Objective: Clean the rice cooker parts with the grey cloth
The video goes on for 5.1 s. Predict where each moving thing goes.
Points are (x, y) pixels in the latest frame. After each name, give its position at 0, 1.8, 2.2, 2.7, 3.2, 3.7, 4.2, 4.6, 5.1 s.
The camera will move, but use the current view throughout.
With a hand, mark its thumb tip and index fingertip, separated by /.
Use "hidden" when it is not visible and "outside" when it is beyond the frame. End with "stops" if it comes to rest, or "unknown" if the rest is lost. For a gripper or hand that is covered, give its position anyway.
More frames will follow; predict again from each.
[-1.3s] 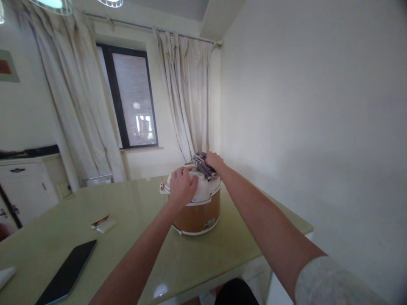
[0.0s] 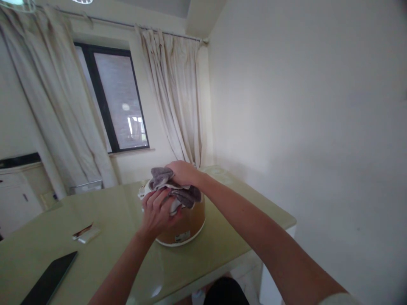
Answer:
grey cloth: (176, 187) (188, 212) (157, 204) (157, 203) (148, 199) (170, 189) (164, 181) (173, 196) (182, 190)
gold and white rice cooker: (177, 209) hidden (155, 204) (161, 205) (171, 203) (190, 204) stops
right hand: (169, 177)/(168, 175) (188, 200)/(189, 193) (149, 199)/(143, 195) (149, 172)/(150, 173) (154, 168)/(166, 168) (179, 168)/(186, 167) (181, 164)/(185, 166) (181, 162)/(183, 166) (187, 153)/(184, 167)

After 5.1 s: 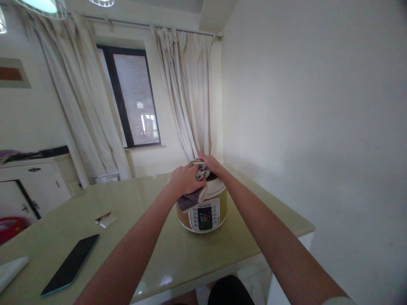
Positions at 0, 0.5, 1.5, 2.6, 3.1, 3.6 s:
grey cloth: (193, 186) (191, 187) (186, 213) (205, 199) (176, 180) (185, 179)
left hand: (205, 180)/(199, 174) (198, 179)/(198, 173) (186, 209)/(179, 201) (202, 209)/(209, 207) (177, 174)/(176, 172) (193, 174)/(192, 170)
right hand: (198, 150)/(194, 164) (198, 152)/(195, 162) (192, 159)/(195, 163) (194, 159)/(194, 162) (195, 158)/(195, 161) (196, 155)/(195, 162)

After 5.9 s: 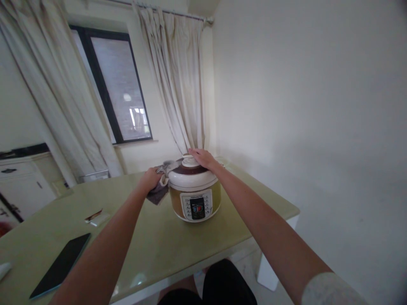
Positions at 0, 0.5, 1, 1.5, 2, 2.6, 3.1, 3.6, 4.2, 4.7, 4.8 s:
grey cloth: (160, 181) (172, 194) (181, 187) (190, 178) (177, 176) (172, 213) (183, 199) (194, 192) (179, 172) (203, 173) (204, 176)
left hand: (163, 174)/(164, 173) (171, 194)/(166, 186) unknown
right hand: (187, 149)/(189, 156) (187, 148)/(188, 157) (187, 149)/(187, 155) (190, 148)/(188, 155) (190, 149)/(187, 152) (188, 150)/(188, 154) (185, 153)/(190, 153) (216, 189)/(220, 178) (202, 204)/(216, 185) (201, 201)/(212, 185) (202, 202)/(211, 187)

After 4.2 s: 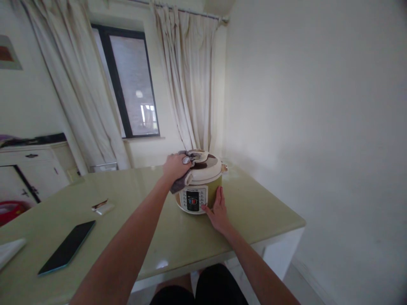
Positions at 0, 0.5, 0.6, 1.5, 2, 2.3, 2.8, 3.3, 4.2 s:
grey cloth: (182, 170) (206, 173) (207, 176) (205, 172) (183, 169) (195, 170) (185, 169) (183, 171) (200, 182)
left hand: (190, 161)/(186, 161) (214, 182)/(216, 181) (214, 187)/(216, 186) (206, 175)/(208, 168) (190, 162)/(188, 162) (200, 170)/(200, 164) (187, 162)/(188, 160) (186, 163)/(187, 161) (204, 192)/(209, 192)
right hand: (203, 204)/(219, 187) (202, 201)/(214, 186) (203, 202)/(213, 188) (210, 201)/(215, 193) (213, 200)/(215, 195) (212, 200)/(215, 195) (213, 200)/(215, 195) (213, 200)/(216, 195) (220, 199)/(220, 193)

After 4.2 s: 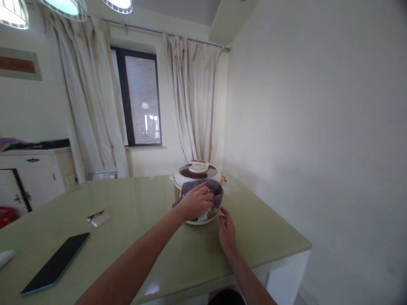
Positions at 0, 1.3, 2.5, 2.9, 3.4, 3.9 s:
grey cloth: (202, 196) (169, 217) (171, 220) (188, 204) (181, 185) (191, 187)
left hand: (206, 207)/(210, 207) (168, 216)/(168, 209) (170, 212)/(172, 207) (197, 211)/(193, 199) (185, 177)/(185, 176) (200, 186)/(198, 181)
right hand: (222, 215)/(221, 208) (190, 167)/(190, 162) (189, 166)/(192, 162) (189, 165)/(191, 162) (196, 156)/(192, 164) (199, 154)/(192, 163)

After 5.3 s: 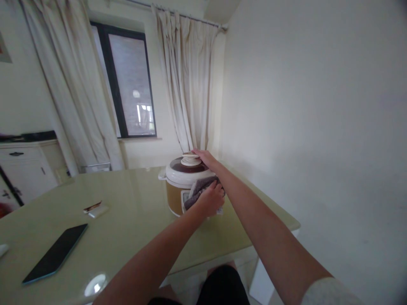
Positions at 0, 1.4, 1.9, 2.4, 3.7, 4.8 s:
grey cloth: (203, 192) (174, 173) (196, 188) (202, 209) (192, 207) (170, 211)
left hand: (219, 204)/(219, 203) (176, 168)/(174, 166) (204, 197)/(210, 195) (209, 219)/(214, 219) (191, 214)/(198, 218) (166, 199)/(165, 199)

